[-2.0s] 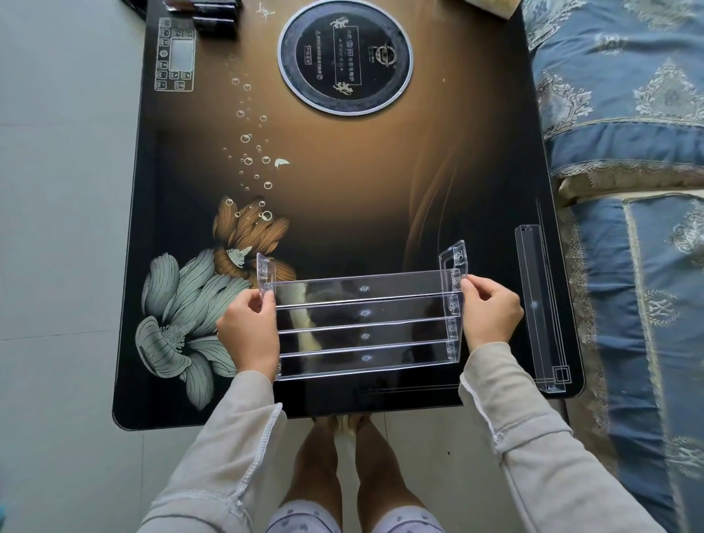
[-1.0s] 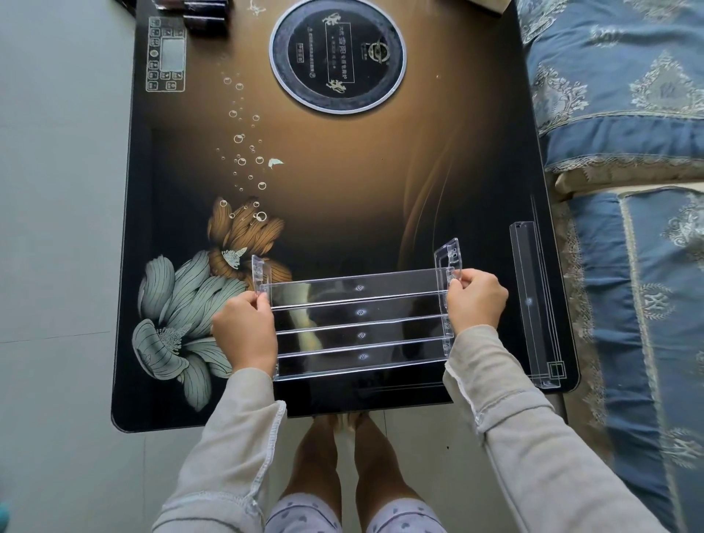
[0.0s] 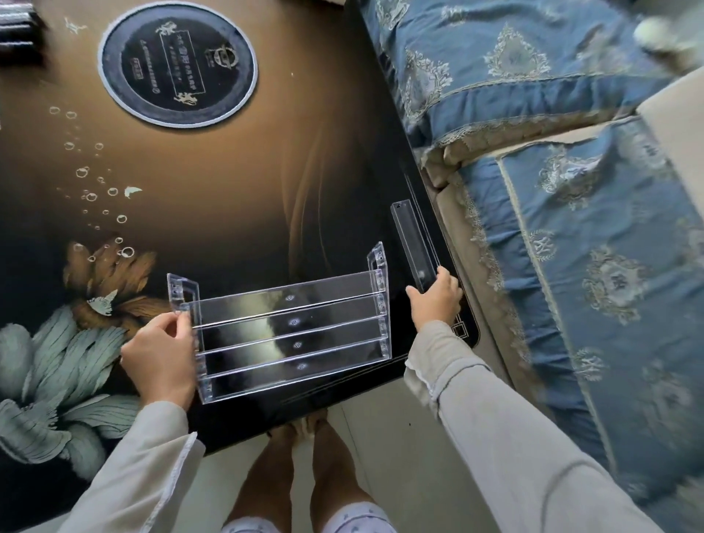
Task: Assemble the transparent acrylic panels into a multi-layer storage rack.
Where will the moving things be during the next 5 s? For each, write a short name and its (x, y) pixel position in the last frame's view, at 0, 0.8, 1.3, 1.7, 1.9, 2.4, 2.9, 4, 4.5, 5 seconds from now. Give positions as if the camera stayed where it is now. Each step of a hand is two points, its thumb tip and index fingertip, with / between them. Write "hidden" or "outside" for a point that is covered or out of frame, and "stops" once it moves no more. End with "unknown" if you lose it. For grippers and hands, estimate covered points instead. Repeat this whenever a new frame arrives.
clear acrylic tiered rack: (295, 330) (290, 333) (269, 336) stops
clear acrylic shelf panel: (422, 264) (305, 279) (252, 293) (251, 289) (251, 282) (251, 284) (257, 285) stops
left hand: (181, 309)/(178, 312) (168, 325)/(169, 323) (141, 350)/(133, 323) (129, 336)/(125, 311) (118, 327)/(125, 311) (126, 309)/(132, 311) (129, 307)/(137, 311) (132, 308)/(140, 312) (132, 309)/(139, 312) (131, 313)/(128, 308)
right hand: (410, 286)/(440, 268) (325, 298)/(314, 259) (272, 305)/(252, 277) (270, 300)/(249, 270) (271, 294)/(248, 266) (267, 292)/(247, 264) (272, 294)/(252, 265) (361, 253)/(354, 279) (358, 262)/(355, 258) (349, 263)/(350, 260)

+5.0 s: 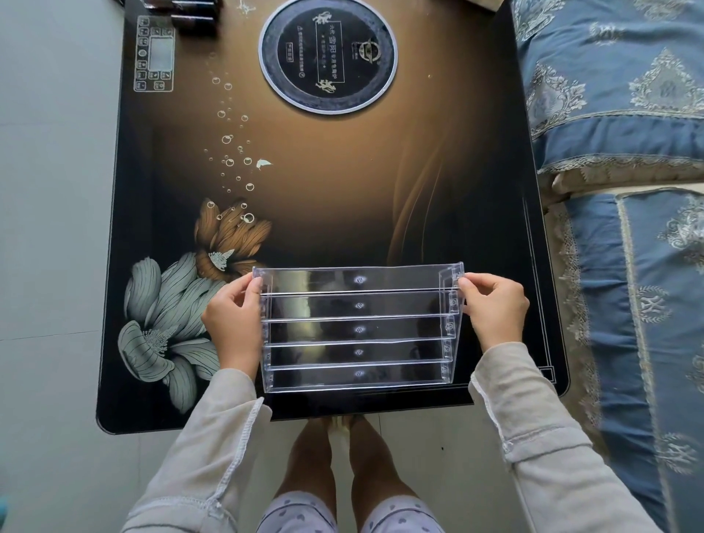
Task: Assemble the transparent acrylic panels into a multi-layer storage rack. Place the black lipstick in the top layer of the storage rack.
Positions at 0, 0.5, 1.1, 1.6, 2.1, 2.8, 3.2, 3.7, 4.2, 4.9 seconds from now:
clear acrylic tiered rack: (359, 329) (360, 326) (358, 319) (345, 309) stops
clear acrylic shelf panel: (359, 279) (359, 276) (356, 271) (342, 274) stops
left hand: (257, 277)/(251, 271) (254, 275)/(246, 270) (254, 274)/(248, 265) (208, 468)/(219, 473) (181, 487)/(185, 499) outside outside outside outside outside
right hand: (459, 278)/(458, 275) (460, 268)/(454, 267) (457, 265)/(451, 264) (461, 446)/(449, 446) (446, 487)/(434, 498) (318, 455)/(315, 479) (208, 531)/outside (176, 531)/outside (1, 506)/outside outside

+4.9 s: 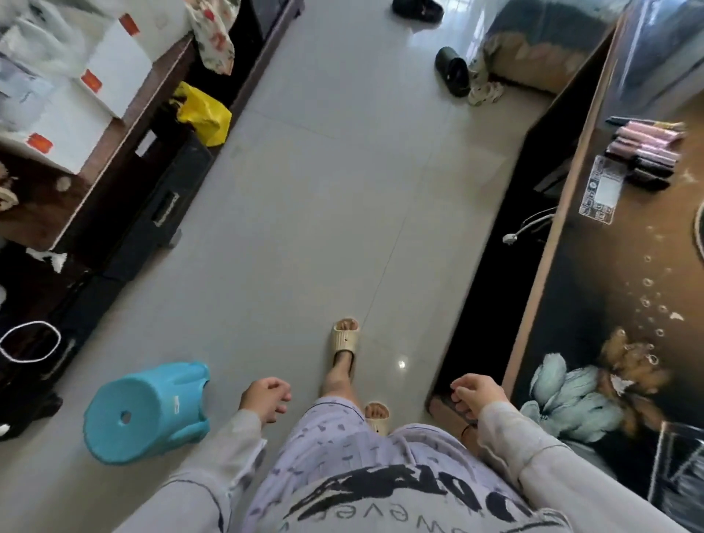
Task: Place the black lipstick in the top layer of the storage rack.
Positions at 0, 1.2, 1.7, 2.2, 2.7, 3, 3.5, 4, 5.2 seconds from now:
black lipstick: (653, 168) (653, 168) (653, 168) (653, 168) (653, 168) (653, 168) (657, 173) (650, 173) (596, 125)
black lipstick: (649, 180) (649, 180) (649, 180) (649, 180) (649, 180) (649, 180) (651, 183) (645, 189) (483, 153)
left hand: (284, 387)/(289, 392) (395, 150)/(400, 151) (519, 43)/(526, 35) (529, 63)/(536, 58) (579, 85)/(569, 96) (651, 119)/(642, 129) (667, 164)/(660, 168) (655, 165)/(648, 164) (599, 122)/(601, 120)
right hand: (458, 392)/(448, 392) (553, 202)/(546, 194) (525, 210)/(528, 193) (549, 181)/(553, 165) (570, 187)/(579, 170) (613, 176)/(624, 159) (658, 180)/(644, 188) (646, 181)/(638, 191) (489, 148)/(484, 152)

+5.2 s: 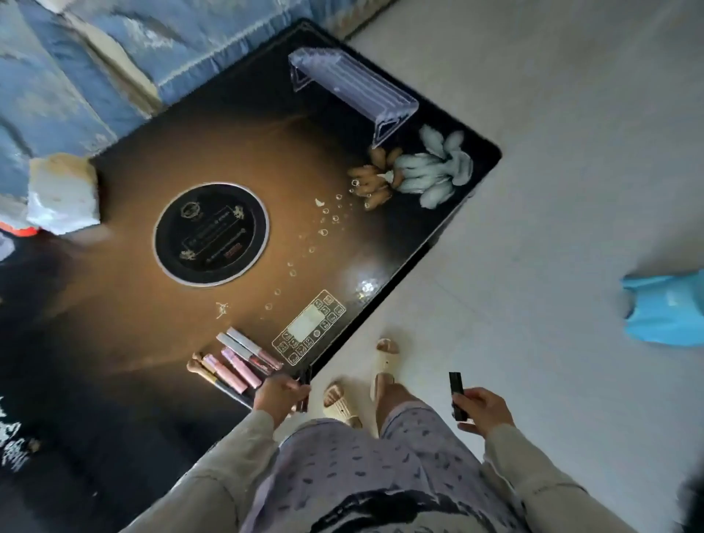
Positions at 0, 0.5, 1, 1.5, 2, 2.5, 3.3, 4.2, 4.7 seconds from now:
black lipstick: (304, 390) (424, 328) (472, 275) (555, 181) (553, 127) (524, 123) (460, 31) (477, 55) (434, 65)
black lipstick: (458, 396) (555, 424) (631, 326) (677, 273) (674, 166) (633, 68) outside outside (393, 3)
left hand: (306, 389)/(300, 393) (427, 330)/(424, 329) (480, 275)/(476, 275) (563, 177)/(556, 176) (560, 124)/(557, 123) (528, 122)/(533, 117) (463, 29)/(467, 20) (477, 51)/(483, 43) (432, 58)/(437, 57)
right hand: (452, 397)/(456, 396) (550, 422)/(549, 425) (632, 322)/(631, 324) (680, 265)/(671, 272) (675, 160)/(672, 165) (633, 63)/(630, 67) (531, 2)/outside outside (395, 5)/outside

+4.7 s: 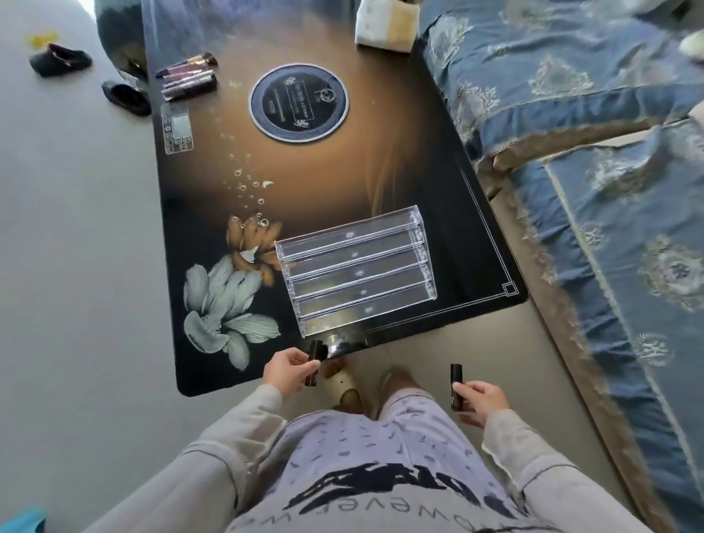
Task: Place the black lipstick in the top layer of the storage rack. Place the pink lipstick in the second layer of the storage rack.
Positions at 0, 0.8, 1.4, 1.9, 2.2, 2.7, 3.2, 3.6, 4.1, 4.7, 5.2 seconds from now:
black lipstick: (313, 363) (316, 242) (316, 226) (317, 231) (318, 231) (319, 233) (320, 232) (320, 232) (320, 232) (320, 232) hidden
black lipstick: (456, 387) (405, 229) (375, 213) (378, 215) (381, 215) (381, 218) (381, 217) (381, 217) (381, 217) (381, 217) hidden
left hand: (318, 361)/(311, 364) (323, 248)/(315, 246) (321, 233)/(314, 228) (321, 237)/(314, 230) (323, 238)/(316, 230) (319, 240)/(312, 231) (295, 311)/(299, 309) (284, 408)/(293, 407) (281, 412)/(289, 408) outside outside
right hand: (450, 387)/(455, 393) (402, 238)/(406, 234) (373, 220)/(372, 212) (374, 222)/(374, 214) (376, 222)/(376, 214) (382, 227)/(378, 214) (425, 271)/(420, 249) (452, 361)/(447, 362) (458, 351)/(455, 353) (352, 389)/(347, 400) (302, 447)/(300, 462)

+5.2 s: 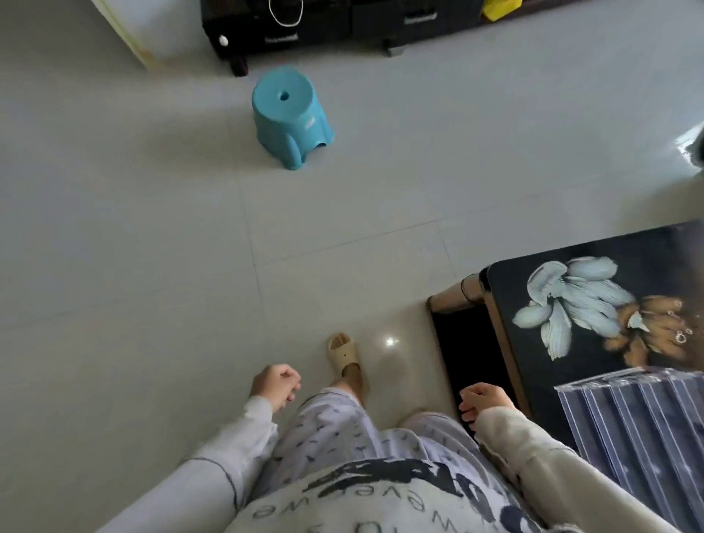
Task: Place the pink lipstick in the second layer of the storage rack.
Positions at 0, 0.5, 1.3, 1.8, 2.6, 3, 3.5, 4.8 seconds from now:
left hand: (292, 379)/(299, 386) (306, 258)/(311, 259) (393, 124)/(400, 120) (519, 40)/(528, 32) (617, 45)/(631, 37) outside outside outside
right hand: (462, 395)/(459, 398) (464, 343)/(461, 345) (531, 189)/(528, 182) (531, 191)/(538, 175) outside outside outside outside

